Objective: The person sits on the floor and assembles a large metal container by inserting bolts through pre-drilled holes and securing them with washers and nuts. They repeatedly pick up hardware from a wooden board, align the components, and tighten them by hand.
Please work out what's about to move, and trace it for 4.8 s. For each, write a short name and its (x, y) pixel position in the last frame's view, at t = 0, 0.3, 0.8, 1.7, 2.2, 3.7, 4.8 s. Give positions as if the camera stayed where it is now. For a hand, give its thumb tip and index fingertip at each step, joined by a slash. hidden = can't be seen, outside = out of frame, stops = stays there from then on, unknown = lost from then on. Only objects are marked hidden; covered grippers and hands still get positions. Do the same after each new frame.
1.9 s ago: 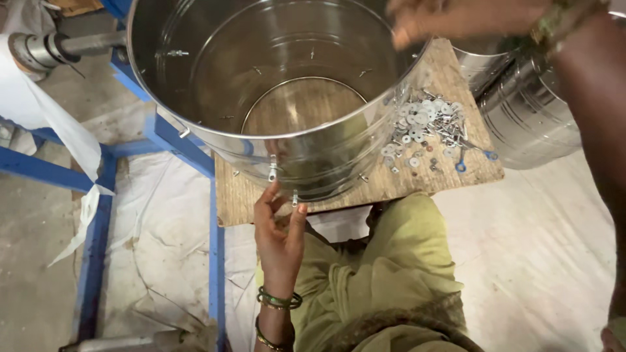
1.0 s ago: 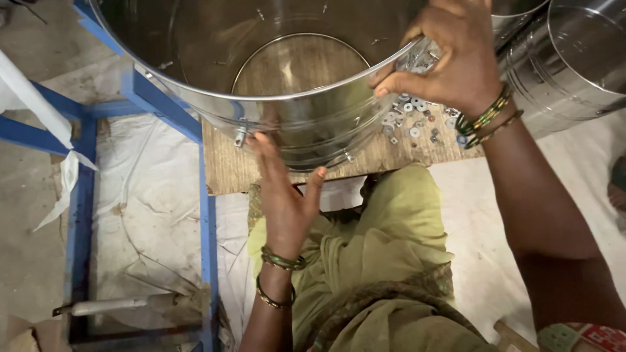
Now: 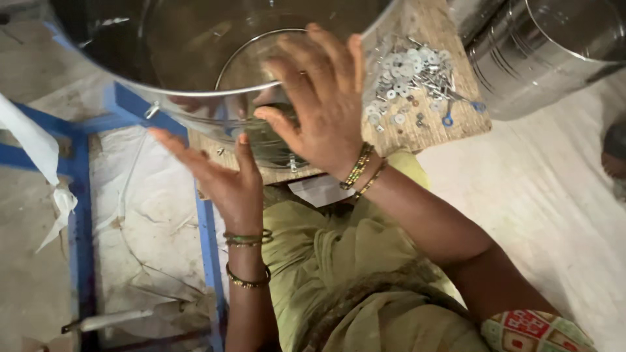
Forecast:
large steel drum: (245, 54) (245, 50) (269, 35) (280, 24) (262, 34) (224, 23) (224, 23)
left hand: (245, 136)/(159, 140) (223, 96)/(158, 68) (228, 86)/(225, 76) (237, 86)/(225, 77) (222, 83)/(203, 65) (214, 10)/outside (211, 15)/(208, 3)
right hand: (255, 112)/(267, 62) (305, 142)/(299, 124) (440, 139)/(439, 135) (439, 101)/(441, 90) (415, 110)/(415, 104) outside outside

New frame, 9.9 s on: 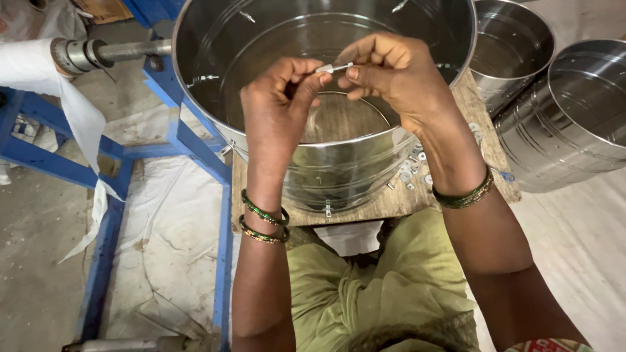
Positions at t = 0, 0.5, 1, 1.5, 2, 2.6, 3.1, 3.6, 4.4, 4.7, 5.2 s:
metal bolt with long head: (331, 68) (328, 69) (327, 70) (328, 70) (328, 71) (326, 61) (319, 59) (327, 60) (320, 75) (312, 66) (310, 72)
small metal nut: (350, 66) (349, 64) (346, 65) (348, 66) (402, 42) hidden hidden hidden hidden hidden hidden
flat metal washer: (428, 179) (428, 179) (428, 179) (428, 179) (428, 179) (428, 179) (433, 175) (423, 159) (368, 76) (328, 63) (326, 69)
left hand: (324, 75)/(320, 66) (322, 75)/(318, 67) (321, 75)/(317, 67) (321, 74)/(318, 66) (320, 75)/(315, 70) (314, 64)/(313, 64) (317, 61)/(303, 61) (320, 60)/(307, 67) (308, 78)/(309, 73) (299, 70)/(305, 64) (296, 74)/(305, 69)
right hand: (349, 64)/(341, 57) (351, 58)/(340, 56) (356, 52)/(341, 56) (353, 54)/(342, 65) (415, 52)/(408, 46) (464, 169)/(461, 168) (431, 183)/(430, 170) (446, 161)/(447, 164) (372, 91)/(372, 59) (333, 79)/(334, 40) (330, 90)/(333, 44)

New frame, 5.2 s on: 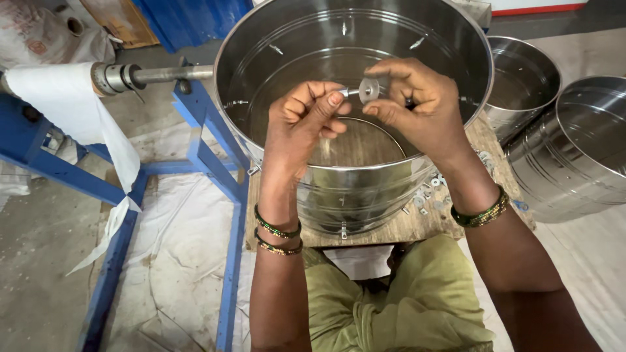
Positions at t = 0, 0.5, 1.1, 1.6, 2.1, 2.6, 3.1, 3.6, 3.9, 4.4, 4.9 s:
large steel drum: (352, 108) (352, 108) (352, 108) (352, 108) (352, 108) (352, 108) (352, 108) (352, 108) (352, 108) (344, 122) (350, 118)
metal bolt with long head: (347, 93) (357, 99) (290, 110) (312, 215) (337, 200) (338, 199) (337, 200) (337, 200) (337, 196) (337, 193) (342, 220)
flat metal washer: (369, 90) (354, 102) (289, 113) (310, 213) (336, 197) (337, 196) (338, 194) (337, 194) (337, 192) (336, 190) (341, 214)
left hand: (335, 94)/(341, 90) (343, 101)/(346, 98) (282, 124)/(276, 116) (314, 224)/(305, 216) (339, 210)/(332, 205) (342, 209)/(334, 204) (346, 205)/(336, 209) (346, 207)/(341, 209) (344, 203)/(350, 211) (344, 200)/(350, 205) (348, 222)/(355, 223)
right hand: (365, 110)/(371, 69) (365, 111)/(364, 83) (371, 89)/(378, 57) (379, 73)/(382, 80) (376, 65)/(387, 85) (374, 70)/(386, 91) (372, 76)/(374, 83) (370, 79)/(368, 77) (366, 84)/(364, 86) (336, 184)/(354, 151) (345, 209)/(360, 184)

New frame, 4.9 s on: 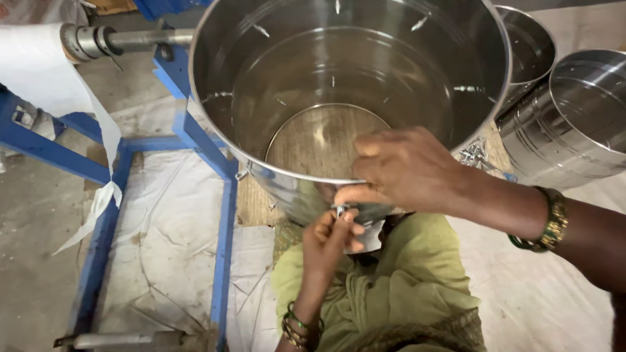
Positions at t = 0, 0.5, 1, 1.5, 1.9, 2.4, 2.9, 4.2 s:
metal bolt with long head: (340, 211) (340, 211) (336, 209) (332, 215) (332, 217) (333, 213) (334, 217) (332, 221)
left hand: (347, 214)/(354, 214) (345, 216)/(359, 219) (341, 210)/(357, 217) (335, 216)/(353, 230) (334, 216)/(352, 231) (335, 214)/(354, 228) (337, 219)/(355, 228) (336, 222)/(354, 232)
right hand: (345, 205)/(360, 176) (339, 155)/(334, 164) (338, 187)/(337, 189) (337, 189)/(330, 195) stops

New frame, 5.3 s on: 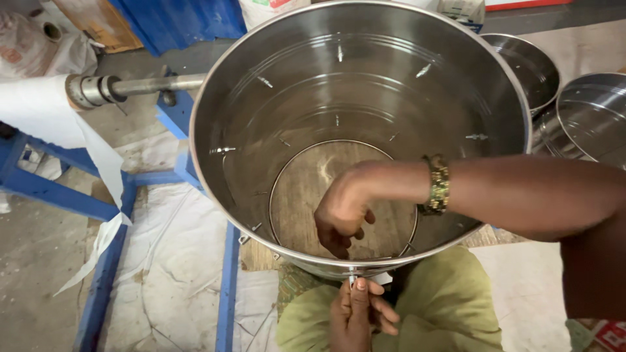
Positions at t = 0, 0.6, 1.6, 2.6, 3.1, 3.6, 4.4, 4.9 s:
right hand: (351, 238)/(345, 258) (353, 245)/(349, 260) (349, 262)/(347, 268) (342, 267)/(348, 264) (361, 260)/(345, 272) (356, 267)/(344, 269) (350, 272)/(354, 269) (358, 272)/(360, 269)

